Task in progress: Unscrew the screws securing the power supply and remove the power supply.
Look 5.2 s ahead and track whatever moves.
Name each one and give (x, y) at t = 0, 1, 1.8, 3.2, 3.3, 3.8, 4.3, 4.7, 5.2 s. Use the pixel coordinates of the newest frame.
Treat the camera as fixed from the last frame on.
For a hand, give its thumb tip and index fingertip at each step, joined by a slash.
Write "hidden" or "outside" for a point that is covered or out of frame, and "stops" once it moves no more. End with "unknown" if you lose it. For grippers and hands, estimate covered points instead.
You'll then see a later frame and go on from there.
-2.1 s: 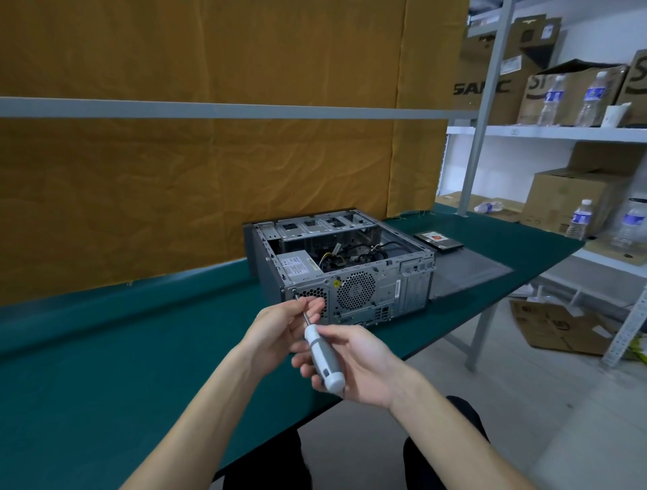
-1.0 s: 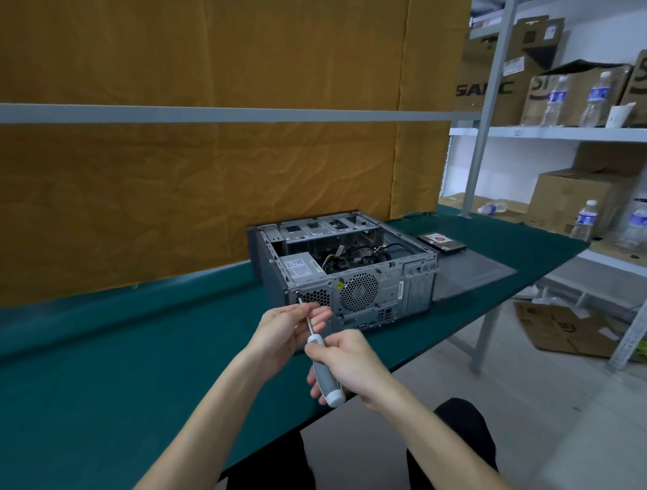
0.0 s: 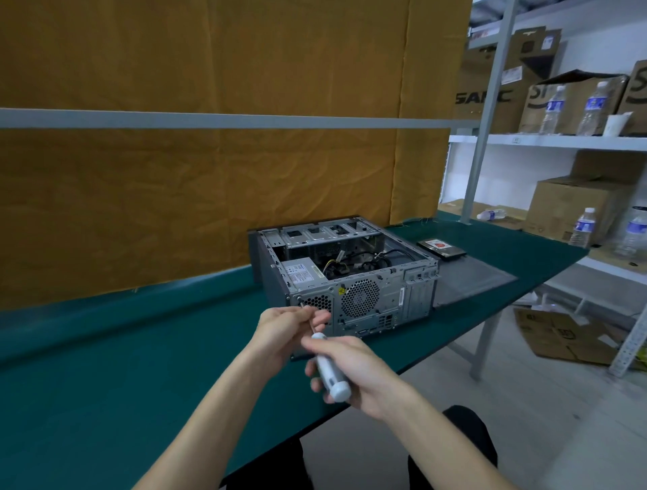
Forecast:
grey and white screwdriver: (326, 360) (330, 357) (330, 357) (341, 387) (341, 386) (332, 380) (334, 380) (334, 387) (323, 387)
left hand: (311, 311)/(321, 315) (314, 308)/(324, 313) (310, 308)/(314, 305) (278, 364)/(278, 361) (277, 365)/(277, 362) (304, 344)/(308, 347) (306, 347)/(306, 346) (305, 346)/(305, 345) (308, 338)/(311, 352)
right hand: (302, 340)/(301, 354) (314, 346)/(305, 351) (313, 348)/(309, 353) (330, 390)/(340, 390) (330, 386)/(340, 390) (320, 380)/(330, 384) (322, 380)/(331, 385) (320, 377)/(328, 385) (307, 365)/(301, 384)

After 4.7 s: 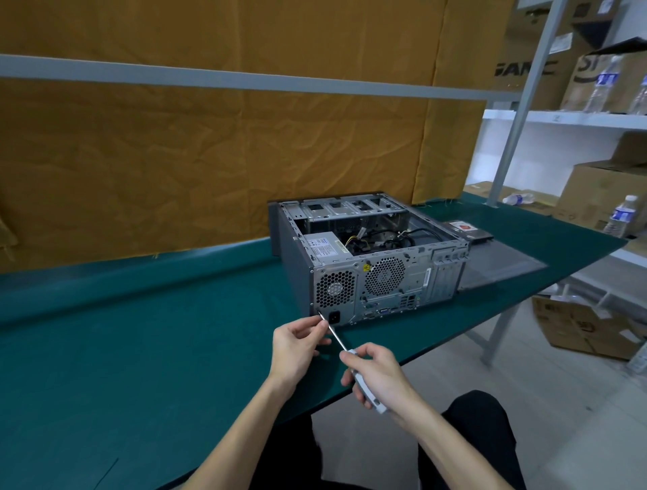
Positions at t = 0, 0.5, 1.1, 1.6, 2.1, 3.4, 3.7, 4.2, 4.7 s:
grey and white screwdriver: (355, 364) (345, 362) (336, 369) (338, 368) (342, 368) (343, 359) (346, 372) (345, 378) (344, 378)
left hand: (326, 321)/(326, 320) (330, 314)/(333, 327) (332, 322)/(340, 325) (329, 323)/(342, 322) (329, 324)/(339, 325) (331, 317)/(335, 321) (329, 323)/(335, 323) (329, 330)/(335, 334) (329, 332)/(334, 337)
right hand: (341, 353)/(348, 361) (330, 340)/(322, 358) (318, 351)/(319, 364) (330, 346)/(312, 366) (328, 360)/(320, 372) (329, 368)/(343, 360) (337, 365)/(335, 366) (336, 371)/(332, 372) (338, 371)/(333, 373)

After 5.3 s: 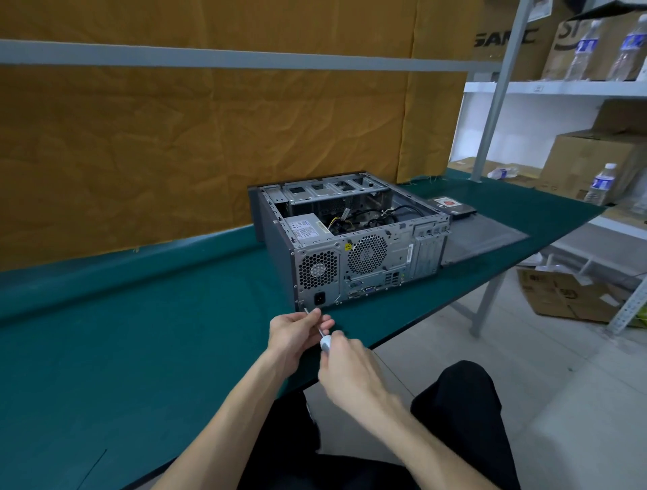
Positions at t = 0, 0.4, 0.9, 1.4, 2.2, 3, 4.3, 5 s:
grey and white screwdriver: (328, 346) (332, 354) (331, 349) (336, 354) (336, 352) (337, 358) stops
left hand: (321, 311)/(325, 319) (314, 313)/(323, 319) (318, 314)/(322, 319) (318, 313)/(322, 315) (310, 315)/(307, 310) (311, 312)/(312, 309) (309, 310)/(315, 308) (306, 305)/(316, 307)

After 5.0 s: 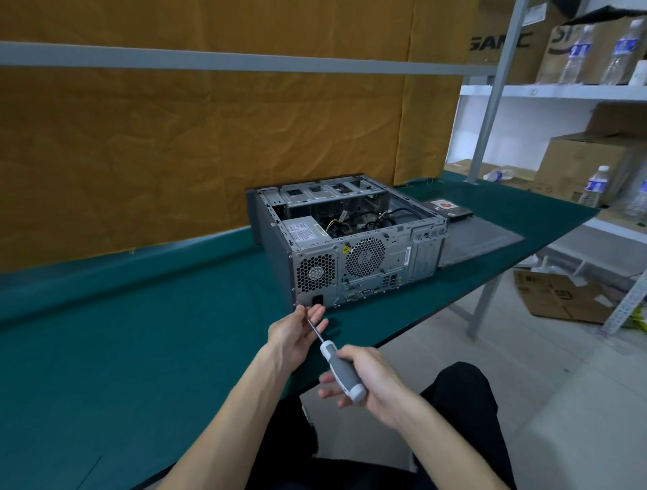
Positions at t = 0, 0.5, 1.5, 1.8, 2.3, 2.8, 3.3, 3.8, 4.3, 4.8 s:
grey and white screwdriver: (335, 361) (342, 352) (337, 357) (343, 357) (363, 348) (364, 347) (363, 344) (367, 339) (367, 343) (367, 346)
small silver screw: (302, 307) (306, 306) (269, 331) (271, 331) stops
left hand: (304, 308)/(314, 310) (309, 307)/(316, 310) (265, 334)/(265, 327) (267, 328)/(268, 327) (270, 309)/(279, 309) (340, 327)/(348, 314) (339, 325)/(347, 312) (345, 324)/(358, 310) (353, 326)/(362, 316) (345, 327)/(359, 315)
right hand: (334, 354)/(327, 360) (340, 371)/(342, 346) (334, 374)/(337, 354) (339, 372)/(343, 354) (356, 356)/(363, 350) (357, 349)/(365, 351) (357, 347)/(362, 350) (361, 336)/(372, 359) (360, 348)/(370, 365) (357, 343)/(366, 356)

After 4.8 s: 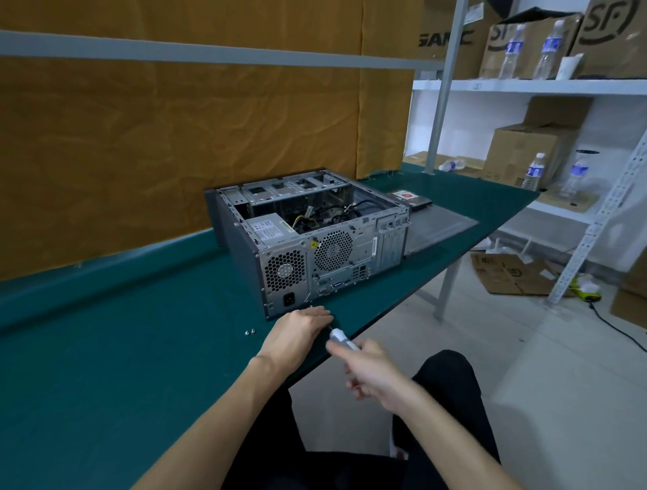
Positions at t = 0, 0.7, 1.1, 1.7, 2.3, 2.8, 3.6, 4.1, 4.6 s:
grey and white screwdriver: (342, 338) (346, 333) (344, 338) (344, 336) (347, 332) (347, 337) (350, 321) (314, 335) (314, 340)
small silver screw: hidden hidden hidden hidden hidden hidden (286, 314) (244, 338) hidden
left hand: (318, 322)/(332, 309) (321, 327)/(335, 311) (320, 324)/(330, 308) (297, 307)/(307, 298) (292, 314)/(301, 310) (291, 319)/(301, 310) (283, 322)/(287, 315) (242, 339)/(246, 336) (284, 308)/(289, 312)
right hand: (332, 336)/(342, 349) (340, 348)/(356, 337) (335, 352)/(352, 347) (343, 330)/(351, 353) (352, 349)/(357, 332) (344, 344)/(358, 333) (350, 325)/(351, 337) (312, 333)/(317, 348) (312, 339)/(317, 352)

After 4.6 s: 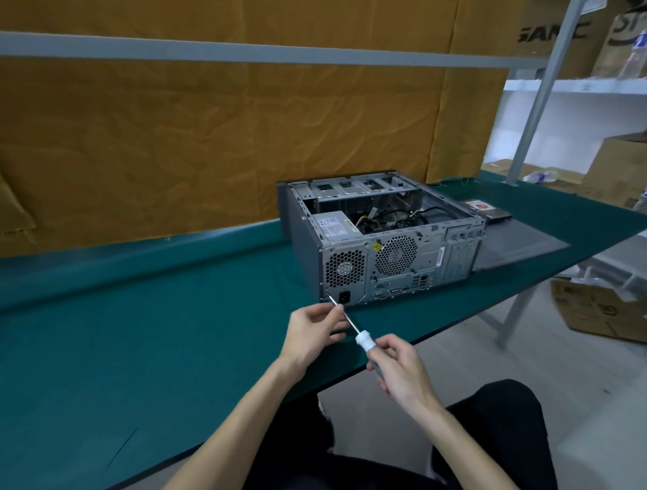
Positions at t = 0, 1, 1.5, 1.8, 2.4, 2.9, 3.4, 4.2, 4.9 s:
grey and white screwdriver: (366, 343) (365, 341) (354, 342) (350, 347) (345, 351) (349, 349) (373, 345) (389, 340) (398, 327)
left hand: (340, 305)/(344, 310) (339, 301)/(344, 302) (340, 294)/(339, 299) (334, 300)/(344, 300) (340, 302)/(345, 302) (319, 291)/(315, 295) (325, 287)/(315, 282) (370, 292)/(365, 289) (372, 290)/(378, 292)
right hand: (364, 341)/(368, 355) (366, 352)/(366, 354) (340, 338)/(340, 350) (342, 338)/(331, 347) (326, 342)/(329, 344) (332, 354)/(347, 346) (362, 348)/(368, 343) (384, 340)/(379, 341) (391, 335)/(394, 335)

